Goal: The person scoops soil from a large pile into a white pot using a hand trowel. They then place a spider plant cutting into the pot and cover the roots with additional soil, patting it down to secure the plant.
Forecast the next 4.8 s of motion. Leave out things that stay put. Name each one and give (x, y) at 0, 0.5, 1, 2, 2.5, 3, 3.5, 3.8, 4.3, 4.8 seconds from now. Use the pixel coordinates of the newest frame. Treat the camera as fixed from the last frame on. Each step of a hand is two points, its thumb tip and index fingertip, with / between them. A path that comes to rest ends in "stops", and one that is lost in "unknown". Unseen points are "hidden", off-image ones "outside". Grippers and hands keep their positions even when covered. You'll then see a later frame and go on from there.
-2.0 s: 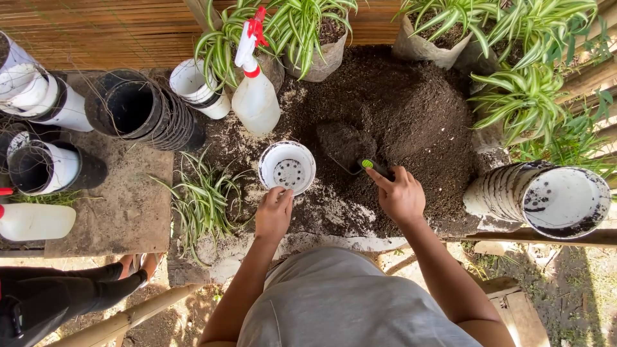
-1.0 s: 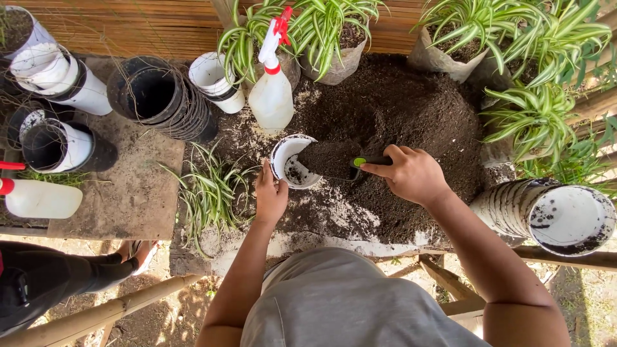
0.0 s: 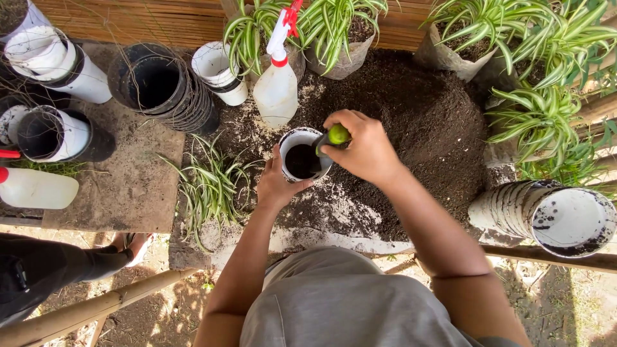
white plastic pot: (304, 155) (303, 155) (302, 153) (302, 154) (282, 170) stops
black and green hand trowel: (323, 144) (320, 162) (324, 161) (392, 165) (403, 221) (392, 160) (410, 187) (395, 219) (378, 165) (401, 169)
left hand: (315, 184)/(275, 146) (312, 180)/(274, 147) (313, 180)/(275, 146) (300, 168)/(273, 146) (263, 187)/(252, 160) (267, 190)/(253, 163) stops
right hand: (326, 145)/(326, 127) (316, 175)/(313, 164) (318, 171)/(316, 159) (407, 175)/(410, 164) (414, 229)/(414, 223) (410, 155)/(407, 158) (431, 192)/(427, 189) (410, 225)/(406, 217) (394, 168)/(394, 165) (422, 166)/(415, 166)

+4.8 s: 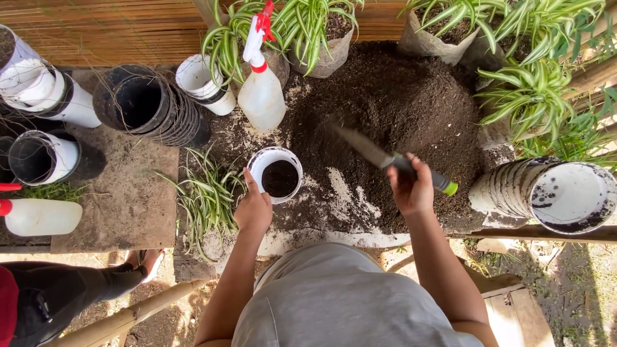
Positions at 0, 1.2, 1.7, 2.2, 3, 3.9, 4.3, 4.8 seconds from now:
white plastic pot: (275, 174) (273, 173) (260, 180) (270, 178) (270, 180) (295, 167) stops
black and green hand trowel: (393, 161) (383, 159) (327, 181) (363, 152) (349, 146) (369, 179) (376, 174) (351, 170)
left hand: (259, 196)/(243, 173) (261, 196)/(242, 174) (247, 203)/(227, 182) (253, 198)/(238, 176) (257, 200)/(239, 178) (306, 192)/(266, 172) stops
right hand: (414, 157)/(407, 157) (402, 160)/(399, 161) (342, 175)/(341, 175) (382, 159)/(379, 162) (365, 148)/(365, 154) (376, 192)/(384, 183) (385, 191)/(395, 182) (364, 187)/(365, 171)

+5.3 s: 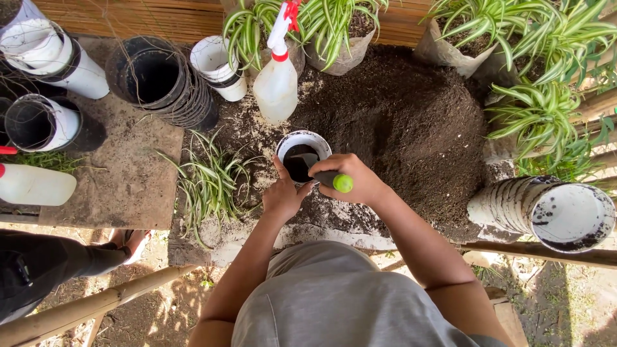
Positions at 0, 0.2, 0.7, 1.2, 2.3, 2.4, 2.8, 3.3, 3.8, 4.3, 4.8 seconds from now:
white plastic pot: (303, 157) (302, 157) (299, 158) (283, 166) (285, 167) (285, 167) (285, 168) (287, 167) (317, 168) stops
black and green hand trowel: (320, 172) (323, 165) (408, 200) (382, 176) (383, 170) (386, 169) (403, 217) (378, 178) (407, 177) (365, 174) (341, 172)
left hand: (314, 184)/(274, 158) (314, 184)/(274, 159) (291, 182)/(268, 160) (272, 191)/(253, 164) (276, 191)/(254, 165) (276, 192)/(254, 165) (276, 192)/(254, 165) (276, 193)/(255, 165) (320, 197)/(287, 166) stops
right hand: (323, 183)/(308, 174) (322, 177)/(310, 166) (429, 208)/(427, 203) (401, 176)/(399, 178) (404, 177)/(396, 179) (409, 173)/(402, 174) (417, 230)/(417, 224) (387, 190)/(393, 183) (425, 194)/(430, 183) (372, 195)/(367, 183) (346, 185)/(338, 176)

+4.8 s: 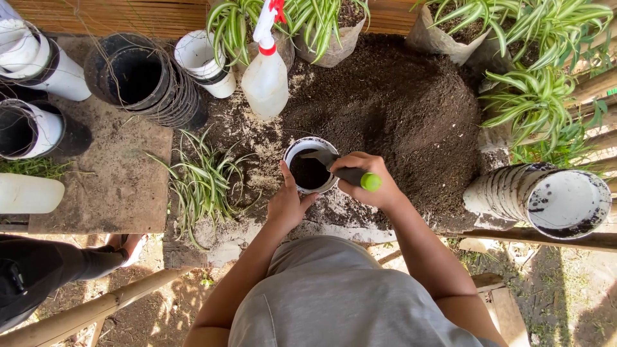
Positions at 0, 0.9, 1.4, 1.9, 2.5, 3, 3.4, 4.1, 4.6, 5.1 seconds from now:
white plastic pot: (311, 165) (272, 182) stops
black and green hand trowel: (336, 168) (317, 122) (327, 153) (322, 149) (335, 157) (388, 171) (361, 172) (331, 182) (379, 145) (337, 142)
left hand: (317, 195)/(281, 165) (255, 206)/(235, 183) (259, 206)/(237, 182) (259, 206)/(238, 182) (258, 206)/(236, 180) (251, 205)/(232, 181) (253, 204)/(236, 178) stops
right hand: (342, 181)/(333, 171) (323, 147)/(312, 139) (338, 179)/(325, 179) (337, 169)/(321, 172) (351, 181)/(338, 182) (403, 179)/(413, 174) (378, 174)/(381, 171) (349, 180)/(349, 177) (398, 156)/(394, 165) (353, 147)/(350, 152)

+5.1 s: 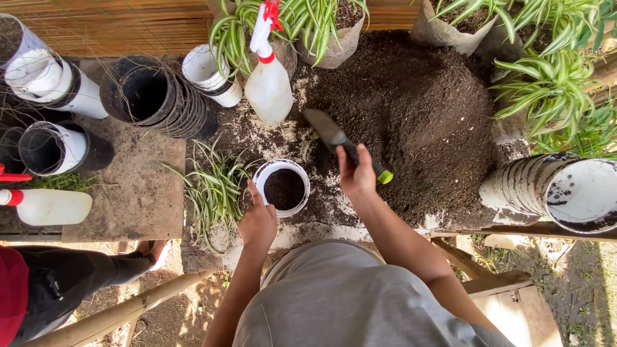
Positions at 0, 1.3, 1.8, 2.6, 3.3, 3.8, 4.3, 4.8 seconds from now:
black and green hand trowel: (343, 144) (390, 151) (420, 149) (385, 150) (353, 181) (389, 140) (419, 204) (392, 188)
right hand: (360, 147)/(357, 152) (407, 154)/(411, 150) (441, 155)/(442, 149) (405, 157)/(408, 154) (368, 187)/(372, 179) (414, 146)/(408, 150) (439, 218)/(443, 211) (404, 202)/(410, 196)

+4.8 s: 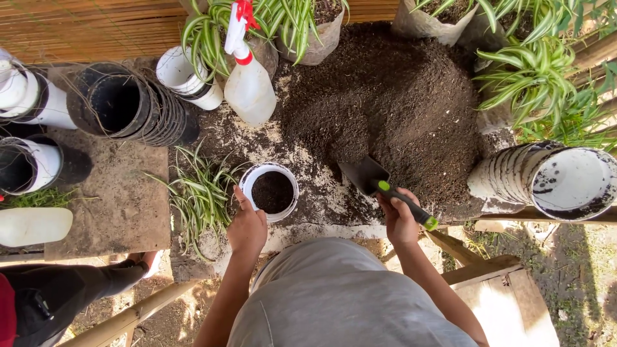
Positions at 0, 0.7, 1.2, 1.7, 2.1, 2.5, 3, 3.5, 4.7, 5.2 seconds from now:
white plastic pot: (268, 192) (281, 170) (294, 159) stops
black and green hand trowel: (381, 185) (405, 140) (353, 157) (315, 167) (312, 164) (393, 153) (369, 169) (406, 175) (386, 163) (336, 167)
left hand: (252, 214)/(233, 192) (270, 193)/(248, 175) (300, 184)/(262, 162) stops
right hand: (393, 199)/(399, 191) (422, 159)/(431, 148) (367, 179)/(363, 164) (321, 181)/(304, 172) (319, 180)/(302, 172) (407, 162)/(418, 158) (383, 173)/(387, 170) (428, 183)/(429, 179) (402, 179)/(410, 170) (349, 189)/(339, 179)

